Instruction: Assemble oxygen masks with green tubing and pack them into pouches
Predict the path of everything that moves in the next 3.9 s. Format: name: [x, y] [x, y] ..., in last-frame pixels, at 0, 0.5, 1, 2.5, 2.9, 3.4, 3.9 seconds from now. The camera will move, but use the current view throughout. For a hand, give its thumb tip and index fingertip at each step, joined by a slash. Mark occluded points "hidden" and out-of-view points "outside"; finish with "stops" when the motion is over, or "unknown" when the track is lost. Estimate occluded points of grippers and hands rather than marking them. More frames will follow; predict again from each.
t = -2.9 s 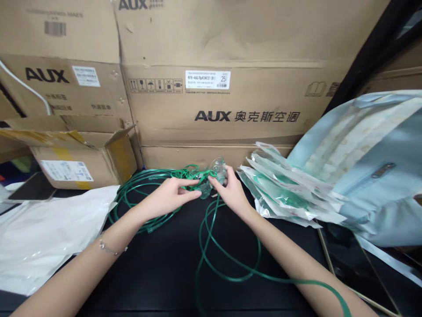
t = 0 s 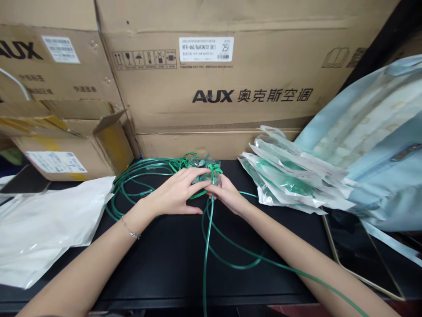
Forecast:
clear oxygen mask with green strap: [211, 176] [206, 181] [207, 181] [158, 134] [163, 134] [169, 138] [166, 146]
green oxygen tubing: [226, 240] [225, 241] [228, 238] [234, 235] [229, 236] [219, 235] [215, 229]
left hand: [203, 204]/[211, 184] [199, 186]/[202, 186] [202, 195]/[204, 187] [168, 134]/[167, 129] [171, 135]/[172, 130] [176, 140]/[177, 135] [172, 148]/[174, 144]
right hand: [202, 185]/[206, 176] [198, 198]/[199, 175] [199, 188]/[203, 175] [235, 215]/[238, 204] [227, 229]/[218, 228] [202, 235]/[200, 224] [213, 216]/[203, 212]

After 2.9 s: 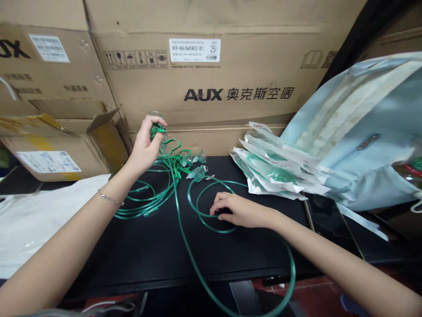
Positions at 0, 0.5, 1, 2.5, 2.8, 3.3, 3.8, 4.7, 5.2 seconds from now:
clear oxygen mask with green strap: [157, 130] [162, 134] [160, 142] [165, 149] [177, 158] [178, 170] [174, 167] [186, 186] [191, 189]
green oxygen tubing: [221, 220] [212, 220] [208, 216] [214, 212] [212, 200] [212, 210] [211, 203] [203, 226] [210, 234]
left hand: [165, 131]/[165, 127] [170, 136]/[171, 131] [166, 143]/[168, 140] [170, 151]/[172, 147] [180, 161]/[182, 158] [186, 174]/[186, 172] [177, 170]/[182, 166] [189, 193]/[196, 192] [195, 195]/[201, 194]
right hand: [220, 216]/[212, 216] [196, 223]/[195, 214] [206, 205]/[198, 203] [247, 217]/[244, 228] [246, 196]/[234, 201] [219, 202]/[215, 186] [228, 191]/[213, 185] [221, 193]/[209, 192] [219, 198]/[211, 195]

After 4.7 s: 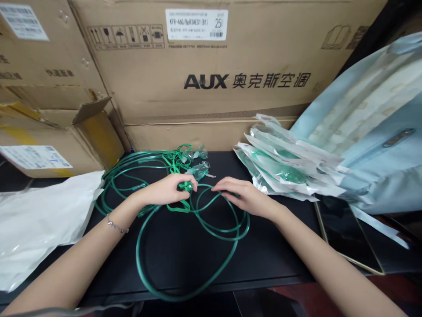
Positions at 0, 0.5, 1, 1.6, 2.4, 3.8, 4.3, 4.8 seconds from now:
clear oxygen mask with green strap: [185, 186] [191, 189] [193, 186] [188, 184] [193, 184] [166, 162] [167, 166] [165, 162]
green oxygen tubing: [204, 231] [211, 238] [212, 234] [206, 231] [205, 235] [218, 232] [221, 233] [220, 216]
left hand: [189, 193]/[197, 193] [196, 196]/[202, 194] [197, 195]/[200, 189] [189, 191]/[196, 186] [204, 191]/[205, 187] [174, 170]/[173, 153] [173, 174]/[172, 157] [173, 169]/[167, 157]
right hand: [225, 194]/[211, 193] [222, 198]/[213, 194] [216, 199]/[205, 199] [211, 196]/[205, 187] [207, 204]/[210, 199] [214, 227]/[207, 216] [189, 235]/[191, 225] [201, 202]/[202, 207]

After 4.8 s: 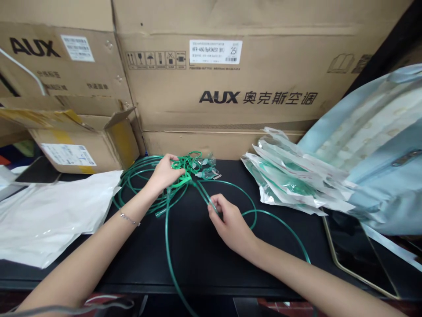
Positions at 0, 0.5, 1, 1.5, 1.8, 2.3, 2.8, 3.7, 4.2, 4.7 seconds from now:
clear oxygen mask with green strap: [178, 166] [186, 170] [176, 165] [171, 159] [144, 150] [173, 140] [209, 143] [189, 142] [173, 165] [187, 178]
green oxygen tubing: [228, 220] [230, 222] [218, 237] [226, 220] [208, 205] [208, 218] [224, 222] [220, 224] [220, 227] [219, 234]
left hand: [185, 173]/[180, 162] [197, 172]/[193, 163] [186, 171]/[183, 161] [184, 163]/[179, 152] [159, 153]/[153, 142] [183, 146]/[194, 127] [219, 147]/[227, 133] [201, 148]/[207, 131] [182, 172]/[185, 164] [196, 190]/[205, 179]
right hand: [210, 205]/[211, 210] [203, 215]/[202, 216] [238, 237]/[228, 242] [270, 152]/[263, 156] [289, 121]/[289, 131] [276, 95]/[276, 112] [224, 125]/[219, 133] [233, 195]/[233, 167] [246, 195]/[240, 199] [250, 186]/[243, 194]

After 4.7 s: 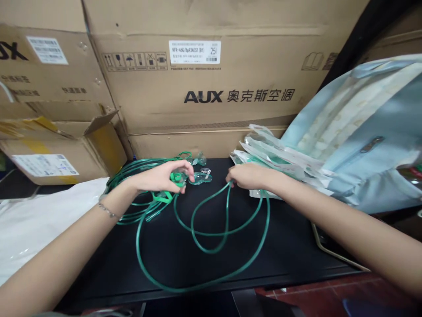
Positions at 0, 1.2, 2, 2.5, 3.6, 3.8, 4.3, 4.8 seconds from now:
clear oxygen mask with green strap: [175, 180] [186, 185] [186, 193] [187, 192] [198, 197] [198, 194] [204, 191] [200, 193]
green oxygen tubing: [211, 232] [213, 223] [213, 235] [212, 248] [206, 237] [205, 234] [212, 241] [210, 239]
left hand: [185, 190]/[194, 178] [195, 192]/[191, 183] [195, 200]/[194, 193] [204, 201]/[201, 191] [209, 211]/[209, 198] [207, 204]/[205, 189] [206, 198]/[213, 184] [193, 187]/[196, 181]
right hand: [239, 182]/[233, 190] [222, 176]/[219, 183] [231, 179]/[226, 191] [239, 212]/[230, 222] [216, 202]/[207, 202] [214, 196]/[211, 188] [207, 204]/[206, 205] [213, 202]/[208, 201]

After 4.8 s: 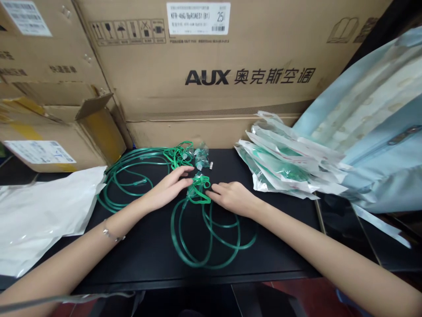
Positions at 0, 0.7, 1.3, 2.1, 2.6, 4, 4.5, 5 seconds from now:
clear oxygen mask with green strap: [200, 186] [199, 185] [197, 178] stops
green oxygen tubing: [209, 232] [214, 240] [218, 233] [216, 223] [215, 222] [216, 222] [215, 222] [218, 220]
left hand: [193, 179]/[196, 172] [204, 214]/[199, 208] [207, 211]/[202, 205] [196, 207]/[193, 196] [197, 201]/[190, 191] [210, 242]/[206, 243] [228, 244]/[224, 216] [219, 243]/[203, 228]
right hand: [213, 194]/[209, 193] [215, 203]/[205, 194] [219, 204]/[209, 201] [236, 195]/[227, 192] [230, 197]/[218, 188] [228, 189]/[222, 184] [228, 189]/[222, 183] [224, 192]/[218, 184]

